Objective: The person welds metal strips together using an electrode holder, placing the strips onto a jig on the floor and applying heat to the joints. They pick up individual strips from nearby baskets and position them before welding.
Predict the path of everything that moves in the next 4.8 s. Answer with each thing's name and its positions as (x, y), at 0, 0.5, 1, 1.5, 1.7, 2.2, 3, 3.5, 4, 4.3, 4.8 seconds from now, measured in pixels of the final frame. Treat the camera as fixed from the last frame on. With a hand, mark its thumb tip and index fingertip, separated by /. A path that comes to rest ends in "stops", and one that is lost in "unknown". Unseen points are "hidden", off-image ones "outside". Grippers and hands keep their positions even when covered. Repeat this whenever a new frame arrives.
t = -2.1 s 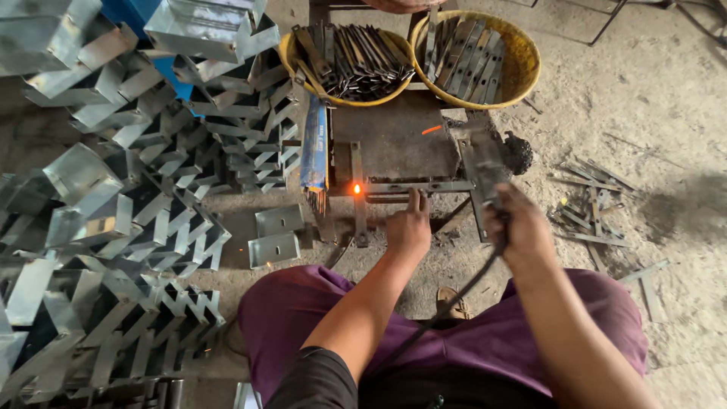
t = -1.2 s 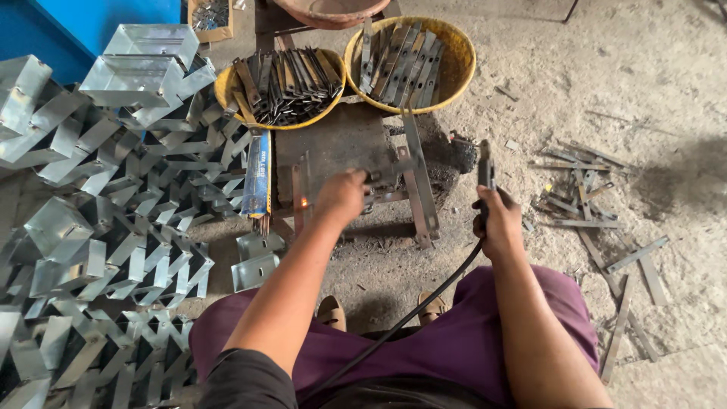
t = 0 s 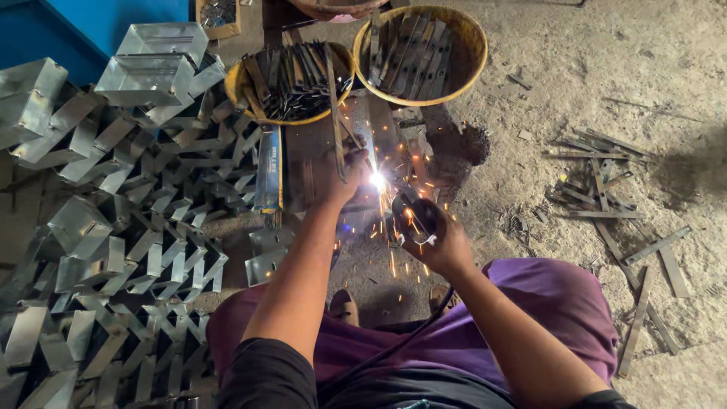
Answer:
black electrode holder: (411, 210) (403, 212) (404, 210) (405, 208) (422, 195) (466, 175) (403, 203) stops
H-shaped welded strip assembly: (352, 142) (347, 141) (346, 141) (349, 140) (344, 138) (365, 124) (329, 153) (341, 141) stops
left hand: (363, 156)/(359, 147) (357, 152)/(355, 145) (358, 152)/(356, 145) (359, 152)/(355, 148) (360, 148)/(361, 142) (376, 139)/(370, 136) (347, 165)/(342, 167) (360, 161)/(357, 159) (358, 163)/(358, 160) (361, 163)/(359, 159) (361, 158)/(359, 156)
right hand: (403, 238)/(417, 201) (392, 249)/(415, 211) (394, 248)/(416, 210) (396, 244)/(418, 207) (407, 226)/(434, 194) (460, 192)/(473, 182) (394, 240)/(415, 203) (389, 234)/(410, 198) stops

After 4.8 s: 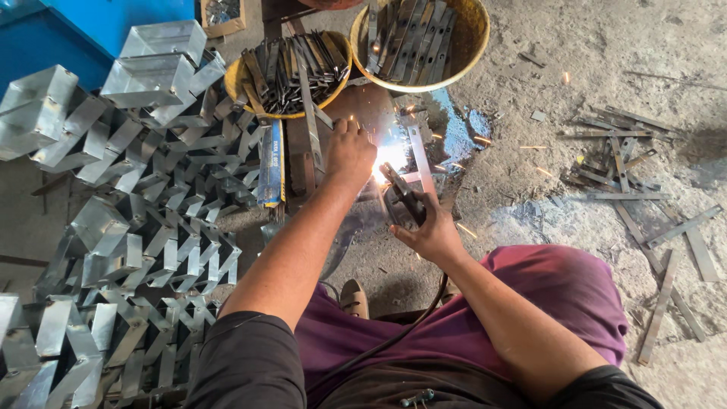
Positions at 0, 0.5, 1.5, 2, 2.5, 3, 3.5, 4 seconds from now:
black electrode holder: (402, 195) (403, 197) (668, 340) (659, 338) stops
H-shaped welded strip assembly: (343, 136) (342, 136) (508, 144) (700, 177) hidden hidden hidden hidden
left hand: (363, 152)/(360, 150) (364, 154)/(362, 151) (517, 159)/(515, 162) (475, 221)/(474, 206) (404, 248)/(399, 231) (396, 252)/(396, 231) (400, 253)/(403, 230) (405, 254)/(407, 230)
right hand: (392, 229)/(415, 193) (393, 230)/(414, 195) (661, 346)/(629, 338) (702, 345)/(701, 356) (515, 221)/(528, 215) (363, 145)/(372, 137) (359, 71)/(370, 60) (361, 67)/(361, 53)

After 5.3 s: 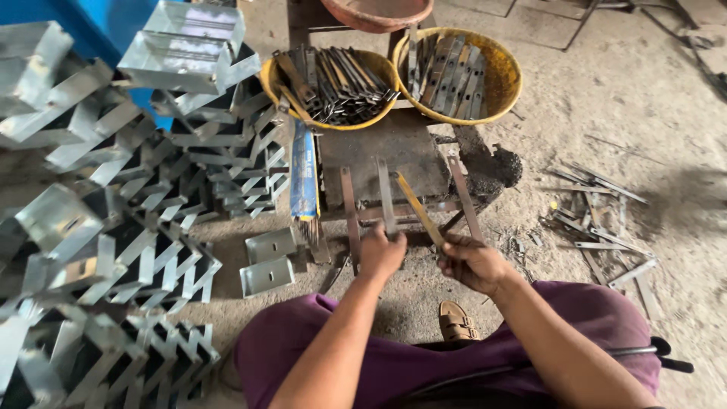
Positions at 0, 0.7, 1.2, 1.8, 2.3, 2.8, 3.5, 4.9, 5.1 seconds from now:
gray metal strip: (385, 202) (344, 196) (348, 202) (270, 193) (244, 183) (266, 223) hidden (309, 249) (340, 250)
rusty yellow metal strip: (423, 216) (453, 201) (454, 205) (446, 214) (450, 214) (445, 211) (429, 209) (409, 211) (418, 219)
blue welding electrode box: (303, 170) (303, 170) (303, 170) (294, 168) (283, 165) (289, 167) stops
left hand: (400, 236)/(390, 226) (348, 233)/(342, 221) (353, 244)/(351, 233) (295, 211)/(283, 217) (273, 202)/(266, 204) (265, 240)/(257, 215) (285, 206)/(283, 202) (284, 279)/(283, 267) (313, 281)/(313, 270)
right hand: (447, 246)/(434, 235) (446, 243)/(439, 240) (439, 238)/(438, 233) (436, 238)/(434, 237) (439, 238)/(437, 236) (434, 235)/(433, 234) (422, 235)/(420, 235) (403, 238)/(404, 238) (402, 236)/(404, 241)

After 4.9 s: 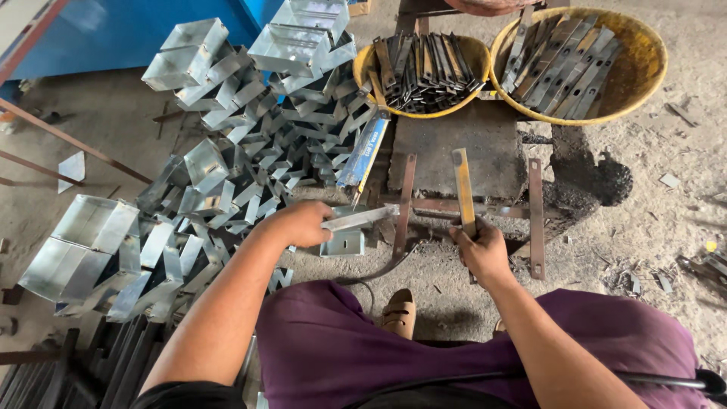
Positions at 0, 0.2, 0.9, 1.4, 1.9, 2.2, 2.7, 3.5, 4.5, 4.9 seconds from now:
gray metal strip: (358, 218) (383, 225) (393, 245) (364, 211) (356, 178) (350, 175) hidden hidden (372, 202) (366, 196)
rusty yellow metal strip: (466, 204) (470, 213) (480, 201) (500, 204) (509, 211) (505, 211) (503, 213) (539, 224) (534, 221) (532, 218)
left hand: (329, 237)/(334, 228) (351, 245)/(357, 237) (386, 222)/(382, 204) (356, 167)/(352, 182) (359, 164)/(350, 173) (347, 156)/(339, 152) (353, 184)/(349, 179) (346, 176)/(344, 176) (359, 182)/(356, 185) (354, 189)/(351, 190)
right hand: (452, 229)/(454, 231) (447, 227)/(451, 232) (448, 219)/(445, 218) (469, 220)/(470, 222) (480, 226)/(481, 226) (475, 225)/(477, 223) (475, 229)/(478, 230) (506, 239)/(508, 235) (503, 238)/(504, 230) (503, 234)/(507, 234)

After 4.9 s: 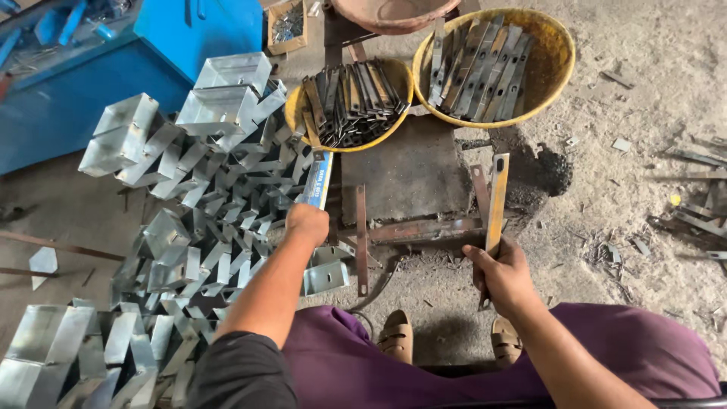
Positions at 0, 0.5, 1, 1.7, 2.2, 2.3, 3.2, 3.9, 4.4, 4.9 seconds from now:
gray metal strip: (332, 232) (318, 228) (308, 236) (358, 213) (363, 222) (364, 222) (364, 223) (367, 223) (369, 219) (365, 218)
rusty yellow metal strip: (494, 227) (495, 235) (513, 239) (514, 232) (508, 232) (505, 231) (503, 235) (550, 214) (511, 208) (508, 210)
left hand: (319, 227)/(317, 228) (308, 228)/(301, 223) (295, 226)/(294, 225) (366, 237)/(361, 224) (375, 240)/(365, 230) (375, 242)/(367, 228) (375, 243)/(366, 230) (359, 220)/(345, 215) (386, 232)/(368, 216) (382, 237)/(369, 222)
right hand: (469, 250)/(473, 248) (471, 255)/(478, 257) (488, 258)/(491, 253) (486, 250)/(491, 246) (482, 246)/(484, 239) (480, 247)/(482, 239) (478, 248)/(480, 243) (542, 220)/(560, 196) (510, 231)/(515, 202) (502, 227)/(513, 211)

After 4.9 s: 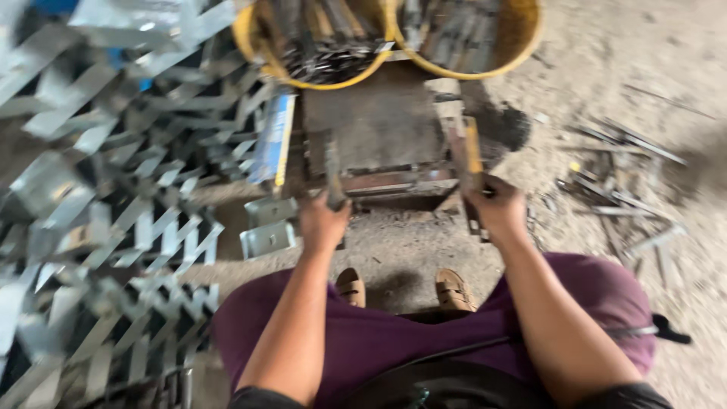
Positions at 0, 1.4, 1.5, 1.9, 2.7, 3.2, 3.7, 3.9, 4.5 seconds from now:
gray metal strip: (334, 182) (343, 195) (344, 194) (343, 181) stops
rusty yellow metal strip: (475, 176) (469, 175) (471, 176) (473, 180) (469, 186) (464, 184) (473, 189) (469, 191) (470, 170)
gray metal strip: hidden hidden hidden hidden hidden (428, 8) (423, 26) (423, 24) (472, 220)
left hand: (351, 202)/(334, 188) (338, 201)/(318, 193) (339, 201)/(319, 194) (321, 200)/(305, 192) (294, 91)/(277, 107) (324, 65)/(317, 68) (416, 63)/(413, 69) (419, 69)/(407, 70) (433, 256)/(428, 261)
right hand: (470, 192)/(478, 177) (464, 194)/(475, 175) (464, 192)/(475, 172) (474, 183)/(482, 170) (476, 191)/(484, 178) (471, 191)/(477, 182) (477, 187)/(476, 178) (476, 184)/(474, 178) (530, 162)/(506, 157)

